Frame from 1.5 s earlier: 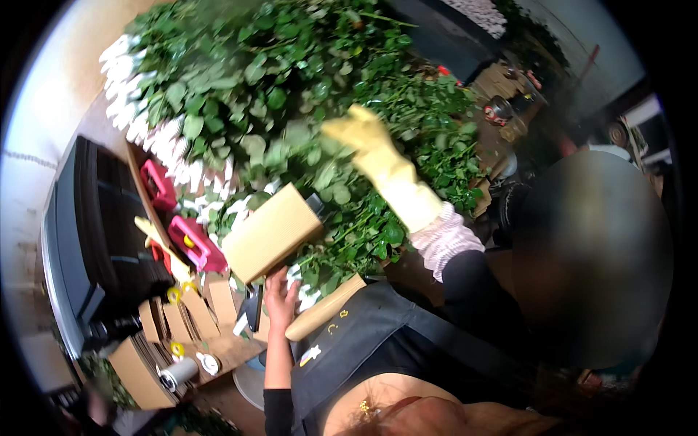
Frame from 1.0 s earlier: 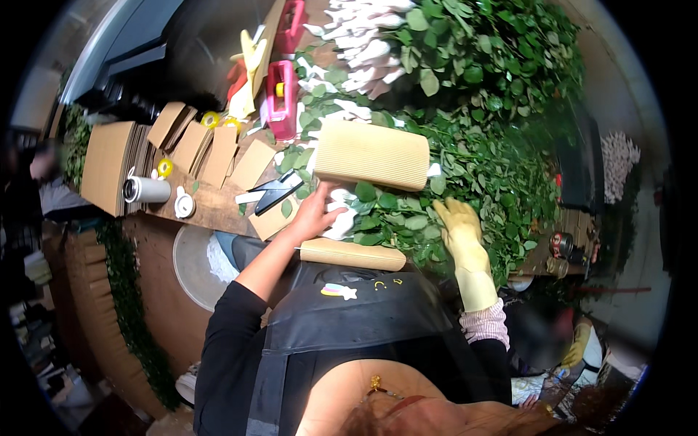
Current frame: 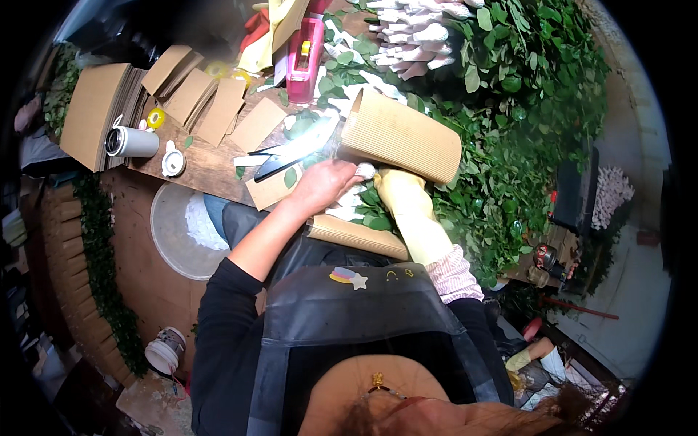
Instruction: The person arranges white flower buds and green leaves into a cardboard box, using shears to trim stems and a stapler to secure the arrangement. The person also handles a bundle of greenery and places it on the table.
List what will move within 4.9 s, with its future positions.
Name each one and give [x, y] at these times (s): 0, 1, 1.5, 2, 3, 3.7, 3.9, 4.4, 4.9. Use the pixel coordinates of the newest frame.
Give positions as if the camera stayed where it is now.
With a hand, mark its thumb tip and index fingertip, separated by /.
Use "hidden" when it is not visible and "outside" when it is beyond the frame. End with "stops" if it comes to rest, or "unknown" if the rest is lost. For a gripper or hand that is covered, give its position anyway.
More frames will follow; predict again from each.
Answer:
white rose with leafy stem: [344, 213] [344, 213] [344, 213] [344, 213] [340, 211] [370, 213] [406, 227] [588, 402] [532, 342]
left hand: [359, 181]/[348, 176] [357, 165]/[343, 172] [337, 180]/[325, 179] [304, 183]/[302, 186] [332, 213]/[325, 211] [337, 199]/[353, 175] [350, 205]/[368, 169] [331, 188]/[354, 163] [336, 192]/[358, 166]
right hand: [376, 175]/[381, 173] [376, 184]/[384, 175] [383, 197]/[383, 178] [375, 208]/[380, 180] [362, 210]/[370, 186] [378, 217]/[384, 183] [417, 236]/[427, 189] [531, 374]/[550, 367] [505, 386]/[517, 380]

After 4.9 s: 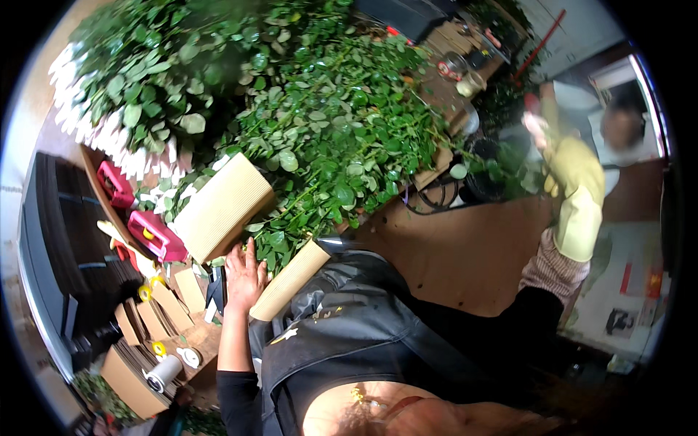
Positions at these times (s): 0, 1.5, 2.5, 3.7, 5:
pale rose with long leafy stem: hidden hidden [225, 291] [287, 266] [263, 279]
left hand: [263, 264]/[249, 237] [270, 267]/[253, 242] [223, 289]/[223, 278] [259, 272]/[257, 256] [278, 272]/[249, 252]
right hand: [566, 184]/[568, 166] [274, 129]/[273, 125] [332, 179]/[315, 186] [302, 246]/[302, 245] [276, 258]/[276, 252]

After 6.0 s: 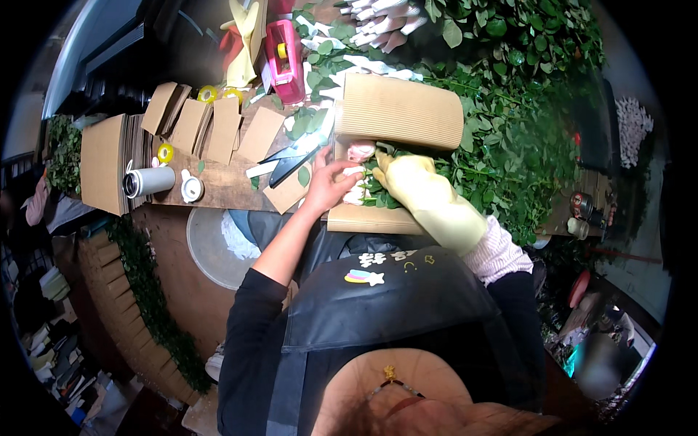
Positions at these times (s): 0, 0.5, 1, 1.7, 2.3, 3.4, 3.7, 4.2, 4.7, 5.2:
corrugated cardboard wrapping sheet: [399, 111] [399, 111] [399, 111] [406, 113] [385, 198] [399, 141] stops
small flat cardboard piece: [261, 134] [261, 134] [261, 134] [261, 134] [261, 134] [252, 147] [251, 143] [366, 176] [365, 170] [386, 159]
left hand: [359, 179]/[354, 165] [356, 177]/[343, 149] [354, 165]/[345, 153] [355, 165]/[345, 152] [340, 166]/[346, 147] [383, 181]/[393, 152] [385, 179]/[394, 152] [377, 193]/[386, 161] [348, 188]/[356, 176] [353, 208]/[364, 183]
right hand: [381, 173]/[382, 163] [379, 166]/[378, 158] [385, 170]/[371, 148] [476, 112]/[471, 94] [403, 188]/[397, 159] [266, 128]/[262, 119] [264, 132]/[265, 128] [381, 192]/[382, 195] [370, 189]/[373, 195] [392, 177]/[388, 175]

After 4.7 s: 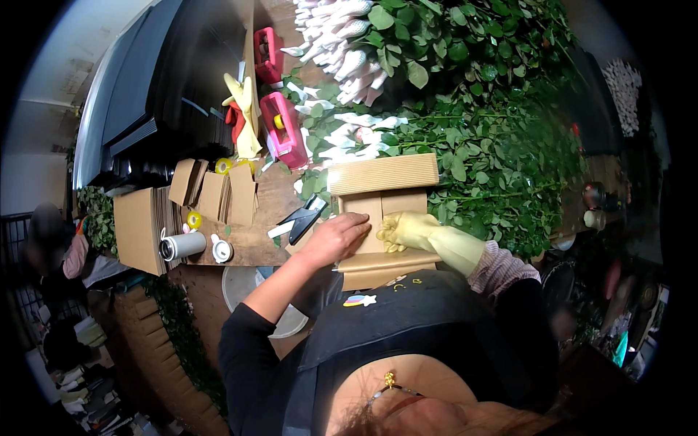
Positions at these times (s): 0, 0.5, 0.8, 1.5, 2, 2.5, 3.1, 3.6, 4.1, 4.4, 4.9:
small flat cardboard piece: [364, 221] [375, 211] [375, 211] [375, 211] [375, 211] [375, 211] [375, 211] [375, 211] [375, 211] hidden hidden
net-sleeved rose with leafy stem: hidden hidden hidden hidden hidden [350, 247] [362, 238] [364, 241] [366, 234] stops
net-sleeved rose with leafy stem: hidden hidden hidden hidden hidden hidden hidden [384, 115] [367, 129] [315, 165] [369, 221]
left hand: [357, 237]/[362, 225] [365, 253]/[372, 229] [365, 251]/[374, 227] [371, 255]/[371, 216] [373, 252]/[375, 236] [365, 251]/[369, 223] [368, 243]/[371, 231] [370, 235]/[370, 232] [369, 233]/[367, 226] [367, 233]/[363, 215] [363, 235]/[365, 214]
right hand: [379, 234]/[383, 239] [389, 223]/[389, 220] [467, 113]/[468, 108] [460, 239]/[457, 238] [459, 144]/[455, 136] [458, 186]/[443, 183] [454, 110]/[454, 105] [505, 111]/[490, 88] [496, 130]/[489, 101] [500, 174]/[483, 164] [477, 210]/[470, 203]

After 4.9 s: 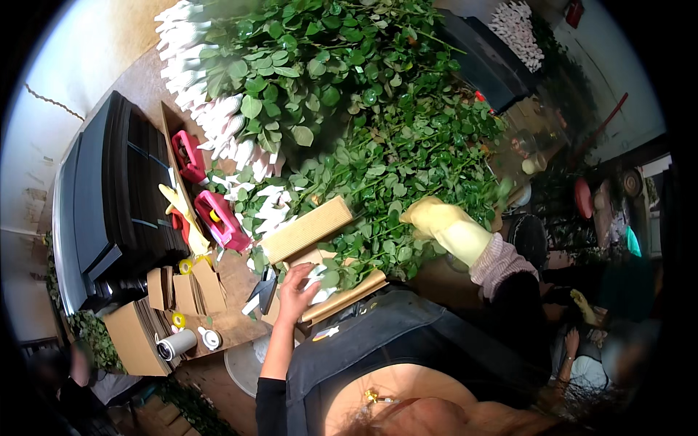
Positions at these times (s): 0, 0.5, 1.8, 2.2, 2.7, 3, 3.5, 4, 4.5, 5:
net-sleeved rose with leafy stem: hidden [257, 206] [310, 259] [308, 257] [308, 257] [308, 257] [308, 257] [308, 257] [304, 258] [301, 259]
open pale pink rose: hidden hidden hidden hidden hidden [286, 178] [295, 187] [282, 185] [257, 293] [297, 257]
left hand: [317, 285]/[311, 267] [311, 275]/[308, 267] [312, 278]/[307, 254] [310, 277]/[304, 254] [300, 280]/[296, 258] [303, 277]/[301, 254] [310, 271]/[304, 249] [311, 273]/[300, 252] [317, 271]/[304, 254] [321, 265]/[299, 250]
right hand: [408, 219]/[399, 216] [349, 152]/[336, 147] [374, 141]/[368, 129] [406, 187]/[402, 184] [370, 158]/[366, 153] [381, 118]/[380, 105] [401, 114]/[391, 107] [396, 103]/[376, 85] [378, 180]/[352, 178] [375, 224]/[364, 209]

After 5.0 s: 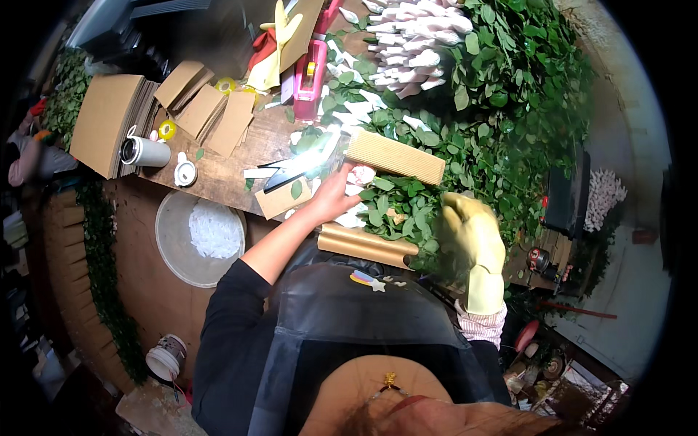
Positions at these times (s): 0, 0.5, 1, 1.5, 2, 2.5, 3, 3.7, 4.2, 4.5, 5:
white foam net sleeve: hidden [354, 176] [324, 167] hidden hidden hidden hidden hidden hidden hidden hidden
white foam net sleeve: [356, 208] [356, 208] [356, 208] [356, 208] [348, 204] [306, 222] hidden hidden hidden hidden hidden
left hand: [358, 197]/[352, 168] [357, 177]/[346, 183] [309, 160]/[314, 169] [344, 185]/[338, 194] [336, 202]/[321, 206] [305, 205]/[292, 206] [343, 212]/[333, 221] [349, 220]/[334, 177] [348, 228]/[346, 184] [351, 219]/[345, 182] [347, 212]/[342, 188]
right hand: [448, 213]/[449, 195] [382, 188]/[393, 183] [379, 190]/[391, 188] [374, 199]/[382, 185] [374, 216]/[373, 207] [374, 220]/[378, 213] [372, 227]/[369, 222] [367, 215]/[373, 213] [364, 213]/[370, 211] [363, 212]/[367, 213] [363, 201]/[369, 202]

